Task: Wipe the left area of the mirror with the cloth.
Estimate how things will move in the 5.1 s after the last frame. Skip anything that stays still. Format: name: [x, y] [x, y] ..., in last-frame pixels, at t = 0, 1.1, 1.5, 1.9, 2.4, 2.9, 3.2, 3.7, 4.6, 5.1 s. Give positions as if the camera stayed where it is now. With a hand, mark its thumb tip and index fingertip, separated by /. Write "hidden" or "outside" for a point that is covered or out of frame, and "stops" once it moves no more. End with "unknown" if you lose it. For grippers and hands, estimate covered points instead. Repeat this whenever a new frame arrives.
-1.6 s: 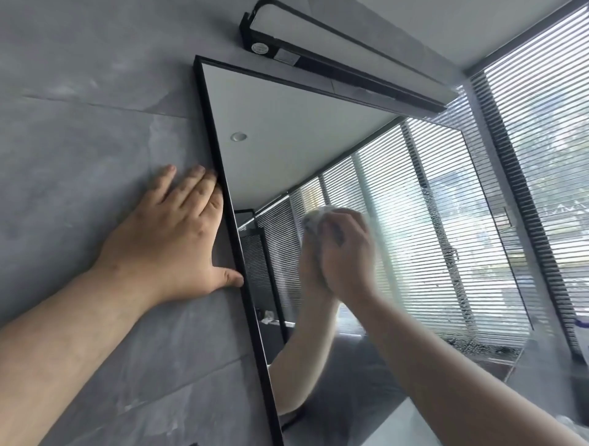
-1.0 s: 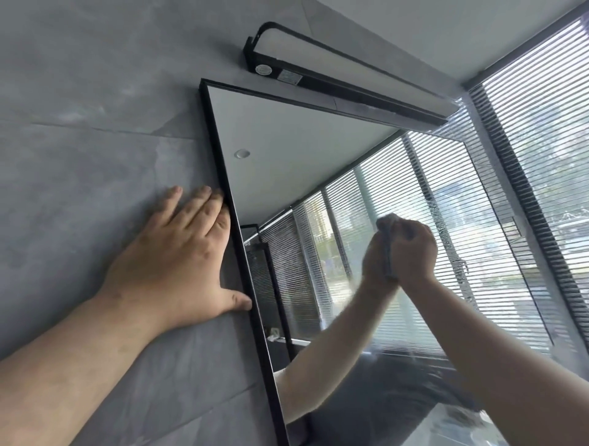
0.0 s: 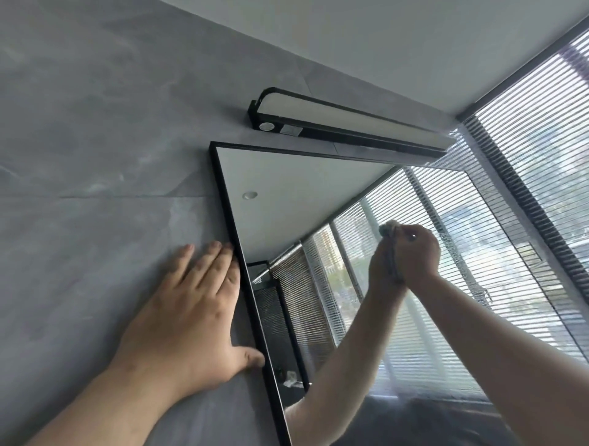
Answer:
small gray cleaning cloth: [391, 241] [378, 207] [357, 174] [309, 169] [344, 180] [333, 203] [290, 222] [398, 244] [318, 441] [292, 342]
left hand: [263, 357]/[214, 282] [264, 294]/[205, 237] [263, 293]/[202, 237] [258, 299]/[200, 239] [258, 299]/[203, 236] [259, 299]/[204, 236] [260, 297]/[204, 238] [256, 301]/[208, 230] [252, 308]/[213, 270] [263, 402]/[232, 318]
right hand: [397, 230]/[395, 233] [385, 190]/[382, 206] [363, 162]/[354, 174] [316, 157]/[306, 161] [347, 166]/[338, 174] [337, 187]/[330, 188] [299, 221]/[289, 205] [401, 232]/[386, 233] outside/[319, 431] [309, 350]/[296, 321]

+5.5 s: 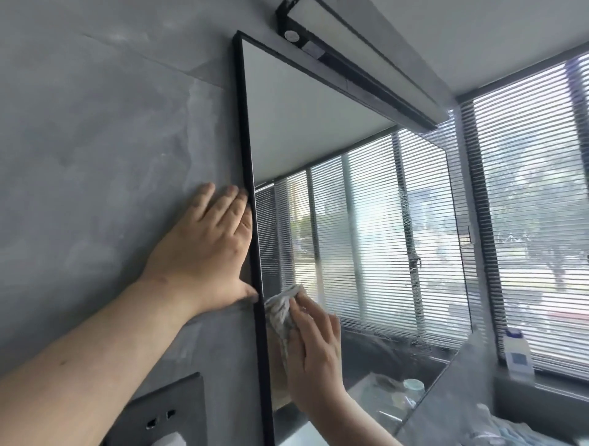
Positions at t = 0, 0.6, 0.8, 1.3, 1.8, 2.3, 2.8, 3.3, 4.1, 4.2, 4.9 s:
small gray cleaning cloth: [284, 313] [279, 286] [282, 317] outside [305, 385] [354, 382] [300, 277] [301, 434] [390, 408] [393, 406] [378, 381]
left hand: [251, 303]/[230, 211] [260, 297]/[238, 201] [262, 298]/[237, 199] [261, 301]/[242, 212] [273, 360]/[246, 247] [267, 363]/[242, 251] [272, 357]/[247, 247] [279, 380]/[251, 266] [252, 400]/[234, 282] [253, 400]/[235, 282] [248, 399]/[237, 279]
right hand: [294, 323]/[288, 299] [287, 281]/[285, 260] [291, 317]/[289, 298] outside [314, 379]/[312, 365] [364, 381]/[359, 379] [310, 280]/[306, 271] outside/[306, 429] [397, 407]/[389, 413] [399, 404]/[390, 410] [388, 387]/[379, 386]

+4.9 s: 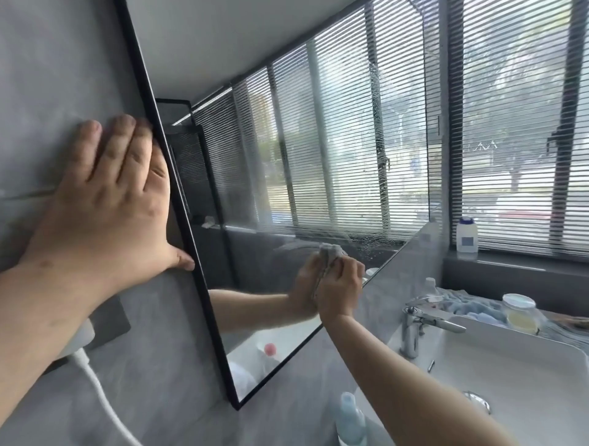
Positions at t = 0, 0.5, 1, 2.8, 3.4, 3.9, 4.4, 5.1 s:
small gray cleaning cloth: [331, 259] [366, 266] [348, 218] hidden [285, 217] [374, 250] [284, 312] [297, 259]
right hand: [340, 263]/[333, 264] [373, 267]/[368, 271] [355, 223]/[351, 224] unknown

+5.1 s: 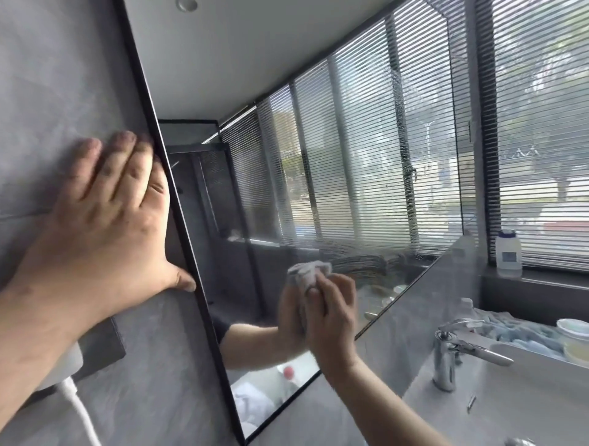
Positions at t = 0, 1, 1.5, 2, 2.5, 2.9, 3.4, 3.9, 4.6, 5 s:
small gray cleaning cloth: [311, 278] [305, 259] [285, 259] [368, 214] [227, 247] [341, 187] [317, 181] [212, 206] [357, 174] [221, 166]
left hand: [190, 291]/[139, 166] [185, 304]/[139, 169] [185, 307]/[139, 175] [186, 312]/[138, 182] [185, 309]/[141, 182] [186, 312]/[142, 184] [183, 315]/[144, 187] [161, 243]/[128, 111] [171, 224]/[123, 115] [170, 226]/[122, 118]
right hand: [314, 287]/[311, 275] [313, 258]/[313, 249] [295, 254]/[292, 251] [378, 211]/[374, 205] [232, 258]/[225, 244] [349, 185]/[345, 183] [323, 181]/[315, 177] [221, 216]/[215, 196] [365, 166]/[363, 164] [230, 178]/[226, 161]

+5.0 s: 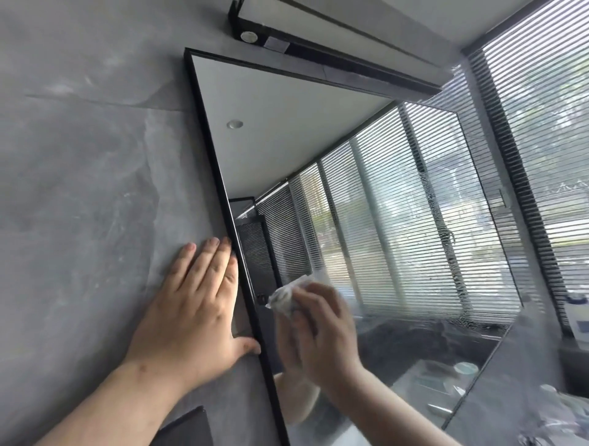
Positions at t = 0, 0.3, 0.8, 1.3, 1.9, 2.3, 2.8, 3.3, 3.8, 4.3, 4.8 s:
small gray cleaning cloth: [290, 296] [294, 277] [398, 248] [269, 281] [343, 241] [295, 358] [259, 270] [267, 280] [334, 232] [313, 209] [408, 252]
left hand: [254, 357]/[216, 266] [250, 332]/[210, 251] [252, 317]/[210, 242] [252, 312]/[210, 238] [250, 300]/[204, 220] [249, 298]/[203, 222] [249, 298]/[204, 225] [249, 297]/[204, 226] [247, 298]/[205, 228] stops
right hand: [298, 306]/[294, 291] [298, 282]/[292, 268] [403, 240]/[402, 241] [276, 287]/[271, 277] [351, 235]/[346, 233] [291, 379]/[289, 357] [260, 282]/[257, 269] [268, 294]/[263, 281] [341, 228]/[339, 233] [316, 206]/[313, 213] [416, 240]/[411, 254]

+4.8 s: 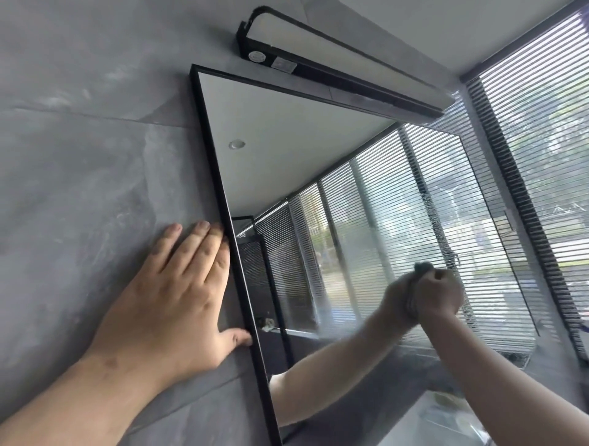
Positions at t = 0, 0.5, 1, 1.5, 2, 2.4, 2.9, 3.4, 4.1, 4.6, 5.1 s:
small gray cleaning cloth: [421, 279] [260, 231] [355, 203] [379, 214] [258, 205] [363, 228] [360, 216] [353, 237] [338, 263] [324, 253] [326, 252]
left hand: [248, 336]/[205, 253] [247, 336]/[208, 254] [242, 287]/[191, 214] [243, 283]/[192, 211] [238, 283]/[194, 225] [241, 269]/[197, 219] [239, 279]/[197, 220] stops
right hand: [429, 266]/[423, 281] [268, 232]/[261, 229] [360, 208]/[350, 202] [381, 216]/[372, 212] [259, 211]/[254, 195] [363, 216]/[359, 207] [351, 187]/[341, 190] [349, 205]/[343, 198] [341, 231]/[346, 225] [324, 253]/[331, 238] [335, 226]/[339, 225]

